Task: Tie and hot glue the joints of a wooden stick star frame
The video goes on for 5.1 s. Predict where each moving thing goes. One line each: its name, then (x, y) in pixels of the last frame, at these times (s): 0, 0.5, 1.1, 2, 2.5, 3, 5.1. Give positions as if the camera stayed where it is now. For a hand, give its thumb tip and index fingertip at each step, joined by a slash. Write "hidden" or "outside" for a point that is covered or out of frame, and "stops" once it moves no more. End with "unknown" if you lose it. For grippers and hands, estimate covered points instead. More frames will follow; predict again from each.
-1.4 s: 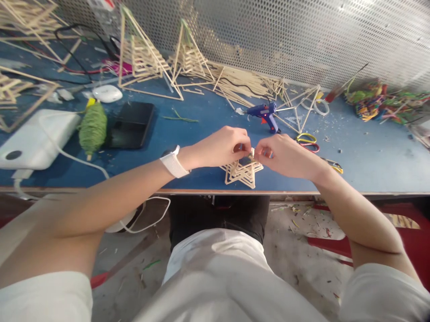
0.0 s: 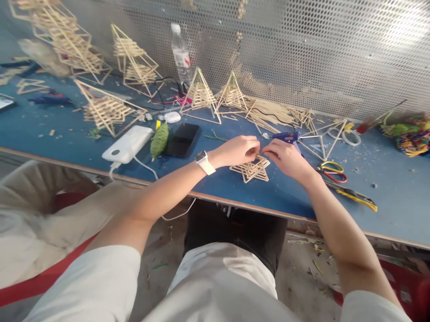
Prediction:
left hand: (253, 153)/(255, 156) (253, 153)/(254, 156) (253, 153)/(255, 155) (251, 153)/(253, 155) (255, 154)/(257, 154) (256, 156)/(255, 156) (195, 108)/(196, 112)

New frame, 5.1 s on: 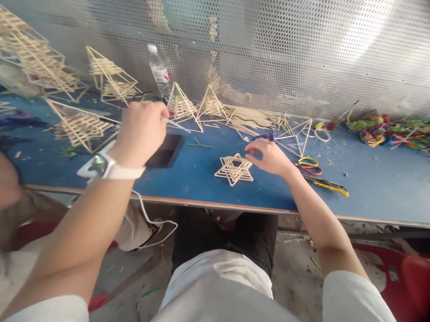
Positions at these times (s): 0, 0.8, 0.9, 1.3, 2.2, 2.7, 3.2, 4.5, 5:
long translucent glue stick: (178, 125) (266, 122) (273, 122) (313, 120) (310, 130) (308, 131) (306, 132) (303, 129) (306, 152)
left hand: (171, 117)/(174, 121) (262, 132)/(267, 124) (263, 135)/(269, 127) (270, 140)/(274, 136) (270, 141)/(274, 136) (270, 141)/(274, 136) (248, 138)/(250, 135) (236, 157)/(235, 157) (241, 162)/(239, 162)

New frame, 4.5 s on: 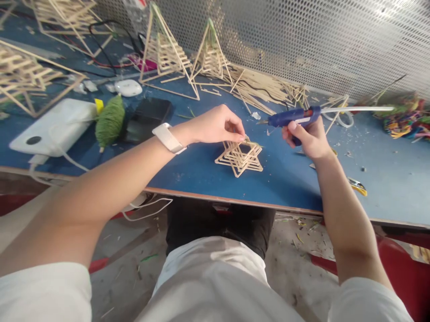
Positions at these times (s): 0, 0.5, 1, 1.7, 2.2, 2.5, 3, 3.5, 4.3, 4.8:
wooden stick star frame: (240, 157) (246, 163) stops
blue hot glue gun: (294, 118) (287, 122) (284, 121) (281, 122) (305, 135) (293, 161) (284, 163) (284, 160) (282, 156) (281, 155)
long translucent glue stick: (356, 109) (351, 146) (345, 155) (345, 152) (387, 190) (379, 223) (377, 210) (377, 199) (374, 180) (375, 177)
left hand: (245, 141)/(243, 140) (252, 148)/(249, 147) (253, 148)/(249, 148) (248, 147)/(247, 148) stops
right hand: (290, 121)/(288, 133) (257, 150)/(272, 140) (256, 147)/(269, 135) (256, 148)/(267, 136) (297, 140)/(288, 144) (288, 161)/(282, 173) (276, 162)/(277, 175) (275, 161)/(280, 178) (273, 157)/(284, 176) (272, 156)/(283, 174)

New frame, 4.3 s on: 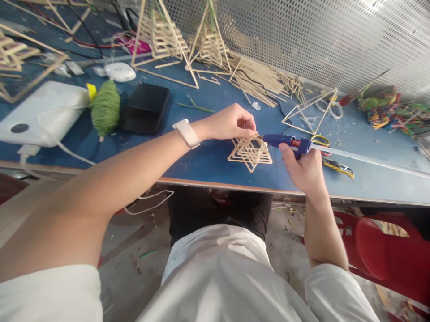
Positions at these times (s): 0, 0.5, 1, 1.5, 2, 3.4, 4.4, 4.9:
wooden stick star frame: (251, 152) (251, 152) (251, 152) (250, 152) (250, 152) (250, 152) (254, 142) (255, 135)
blue hot glue gun: (288, 144) (287, 143) (287, 142) (289, 142) (290, 142) (289, 138) (287, 108) (285, 108)
long translucent glue stick: (368, 160) (369, 157) (368, 153) (370, 151) (370, 151) (366, 141) (319, 74) (306, 83)
right hand: (281, 144)/(288, 162) (280, 143)/(287, 161) (279, 142)/(286, 156) (280, 143)/(291, 158) (281, 143)/(293, 159) (281, 137)/(289, 158) (278, 112)/(295, 115) (274, 114)/(287, 118)

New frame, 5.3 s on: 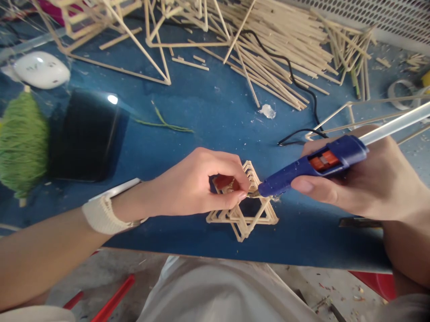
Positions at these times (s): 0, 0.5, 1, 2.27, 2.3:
blue hot glue gun: (314, 165) (317, 165) (320, 161) (328, 164) (327, 165)
right hand: (283, 188)/(301, 181) (284, 187)/(304, 179) (290, 182)/(308, 174) (298, 187)/(313, 180) (297, 188)/(311, 180)

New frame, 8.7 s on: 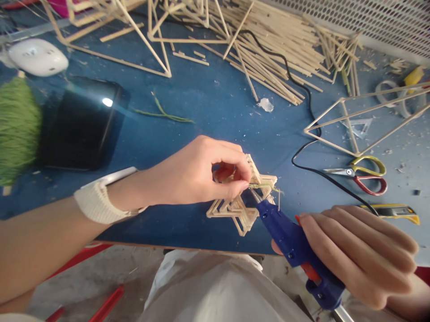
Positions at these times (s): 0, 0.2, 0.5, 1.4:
right hand: (296, 231)/(299, 234) (297, 227)/(298, 231) (306, 231)/(300, 231) unknown

